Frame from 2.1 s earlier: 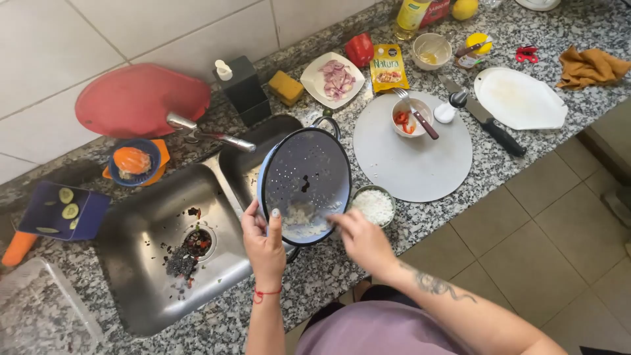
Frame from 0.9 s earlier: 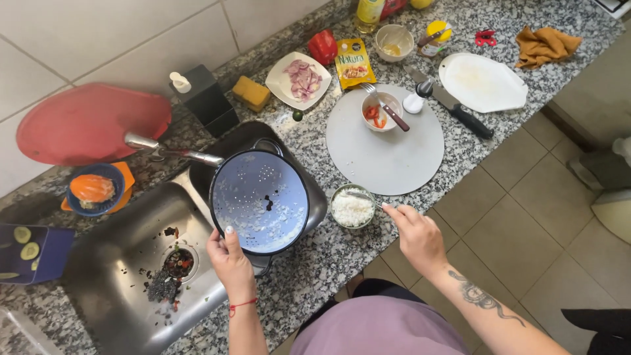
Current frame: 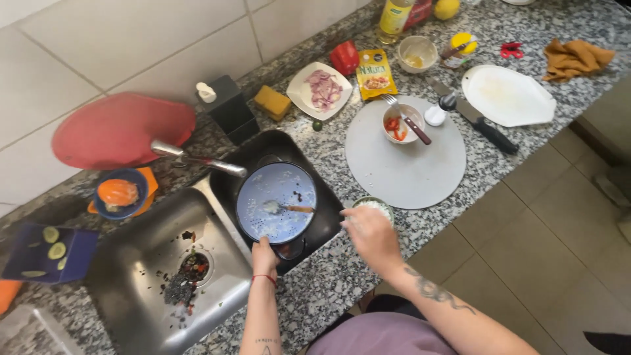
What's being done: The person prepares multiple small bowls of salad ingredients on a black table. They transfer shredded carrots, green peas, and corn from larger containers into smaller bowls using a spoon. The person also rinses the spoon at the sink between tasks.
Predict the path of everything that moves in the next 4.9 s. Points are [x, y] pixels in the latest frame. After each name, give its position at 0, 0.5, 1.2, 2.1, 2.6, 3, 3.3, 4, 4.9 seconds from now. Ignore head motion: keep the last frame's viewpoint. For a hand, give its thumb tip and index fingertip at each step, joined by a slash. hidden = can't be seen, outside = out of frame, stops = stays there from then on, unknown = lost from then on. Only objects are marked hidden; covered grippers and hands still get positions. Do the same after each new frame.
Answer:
blue enamel colander: [277, 203] [282, 203] outside hidden hidden hidden hidden hidden hidden
small green cup: [374, 209] [370, 222] outside outside outside outside outside outside outside
left hand: [268, 235]/[269, 239] [278, 228]/[270, 239] outside outside outside outside outside outside outside
right hand: [344, 220]/[340, 210] [388, 221]/[387, 208] outside outside outside outside outside outside outside

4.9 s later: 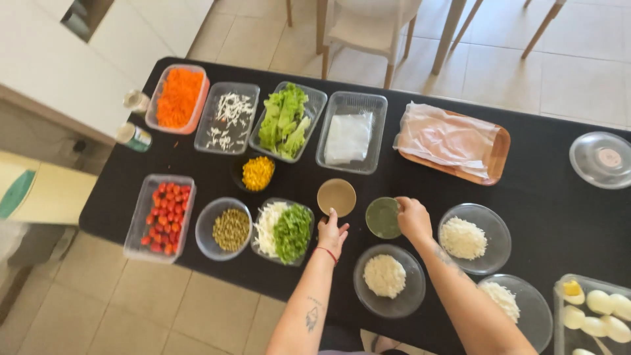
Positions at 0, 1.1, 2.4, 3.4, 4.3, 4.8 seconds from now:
small tan cup: [336, 198] [108, 200] [111, 129] [109, 117] [117, 112] [114, 121]
plastic tub of shredded carrots: [178, 99] [163, 92] [175, 136] stops
left hand: [332, 206]/[325, 216] [92, 209]/[106, 206] [102, 134]/[115, 133] [97, 120]/[110, 122] [107, 115]/[121, 115] [100, 123]/[115, 124]
right hand: [404, 209]/[396, 199] [166, 143]/[162, 118] [175, 131]/[170, 115] [184, 150]/[177, 137] [130, 136]/[114, 112] [175, 139]/[174, 128]

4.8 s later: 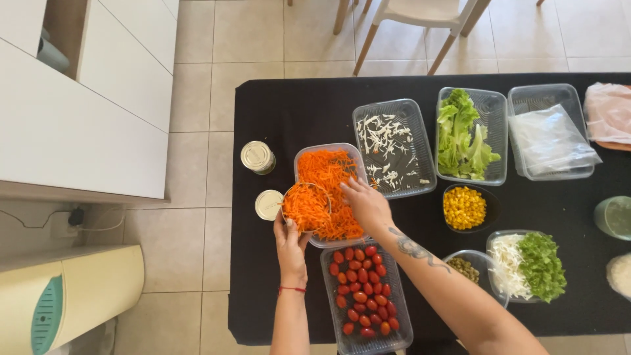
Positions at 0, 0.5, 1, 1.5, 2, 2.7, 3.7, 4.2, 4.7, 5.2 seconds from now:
small tan cup: [307, 208] [319, 217] [504, 259] outside outside outside outside outside outside outside
left hand: [287, 217]/[282, 208] [299, 227]/[291, 212] [496, 264]/[476, 238] outside outside outside outside outside outside outside
right hand: [349, 200]/[341, 185] [364, 195]/[357, 189] [538, 270]/[512, 242] outside outside outside outside outside outside outside

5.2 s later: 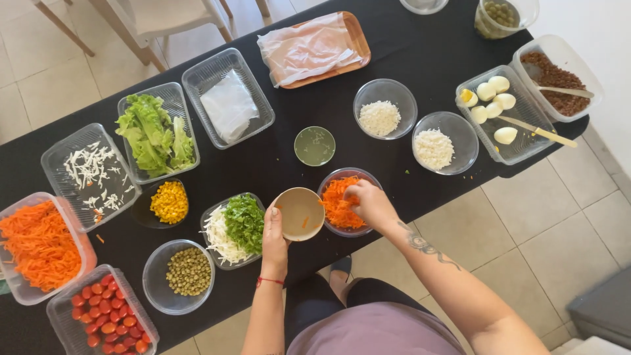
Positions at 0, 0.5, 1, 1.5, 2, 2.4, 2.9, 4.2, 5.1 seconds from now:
small tan cup: [298, 214] [320, 203] [299, 206] [297, 211] [299, 209] [294, 209] [293, 209] outside outside
left hand: [273, 208]/[280, 199] [293, 197]/[301, 185] [272, 201]/[281, 188] [269, 204]/[279, 194] [270, 202]/[282, 191] [267, 201]/[278, 190] [264, 201]/[277, 191] outside outside
right hand: [353, 208]/[347, 197] [339, 205]/[329, 191] [356, 201]/[348, 193] [356, 197]/[343, 186] [347, 207]/[327, 192] [356, 231]/[350, 233] [348, 198]/[348, 199] [21, 278]/outside outside

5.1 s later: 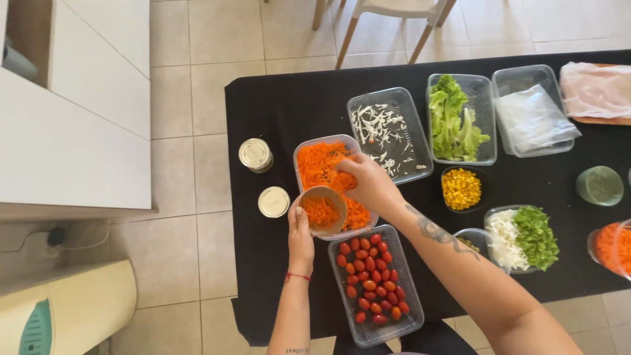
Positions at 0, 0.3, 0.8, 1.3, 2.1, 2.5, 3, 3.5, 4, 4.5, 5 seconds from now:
small tan cup: [321, 211] [320, 199] [308, 207] [325, 198] [317, 199] [325, 197] [317, 200] [317, 207] [499, 222] outside outside
left hand: [295, 204]/[299, 194] [297, 192]/[302, 180] [280, 205]/[284, 193] [302, 190]/[306, 180] [290, 196]/[295, 183] [301, 191]/[306, 179] [290, 196]/[294, 182] [291, 204]/[292, 191] [484, 204]/[480, 192] outside outside
right hand: [349, 194]/[335, 170] [339, 206]/[321, 169] [339, 209]/[330, 195] [347, 196]/[337, 180] [356, 192]/[346, 177] [342, 206]/[330, 202] [358, 188]/[353, 180] [354, 210]/[348, 191] [535, 236]/[519, 216] outside outside

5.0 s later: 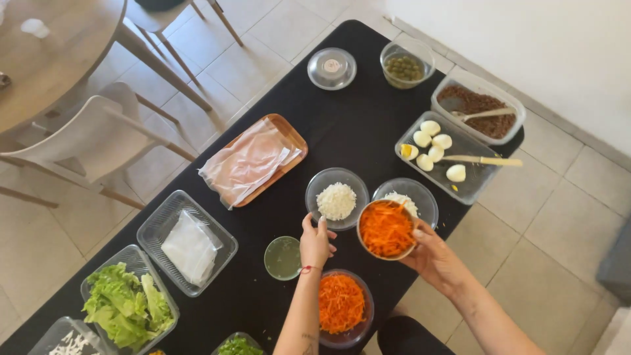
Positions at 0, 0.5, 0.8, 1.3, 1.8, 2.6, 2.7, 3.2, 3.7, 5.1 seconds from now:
small tan cup: [387, 229] [388, 181] [360, 179] [341, 187] [306, 218] [290, 252] [293, 251] [283, 267] outside outside
clear round bowl with rice: [337, 199] [323, 210] [332, 212] [334, 212] [334, 213] [334, 213] [334, 213] [334, 213] [334, 213] hidden
left hand: [322, 220]/[312, 213] [307, 232]/[298, 221] [317, 233]/[306, 224] [316, 231]/[305, 232] [290, 225]/[280, 217] [272, 264]/[263, 254] [274, 264]/[265, 254] [259, 284]/[254, 268] outside outside
right hand: [412, 232]/[401, 218] [413, 177]/[401, 166] [380, 174]/[373, 161] [356, 202]/[350, 178] [332, 201]/[323, 197] [340, 222]/[333, 220] [328, 215]/[326, 213] [331, 218]/[314, 213] [255, 354]/outside outside

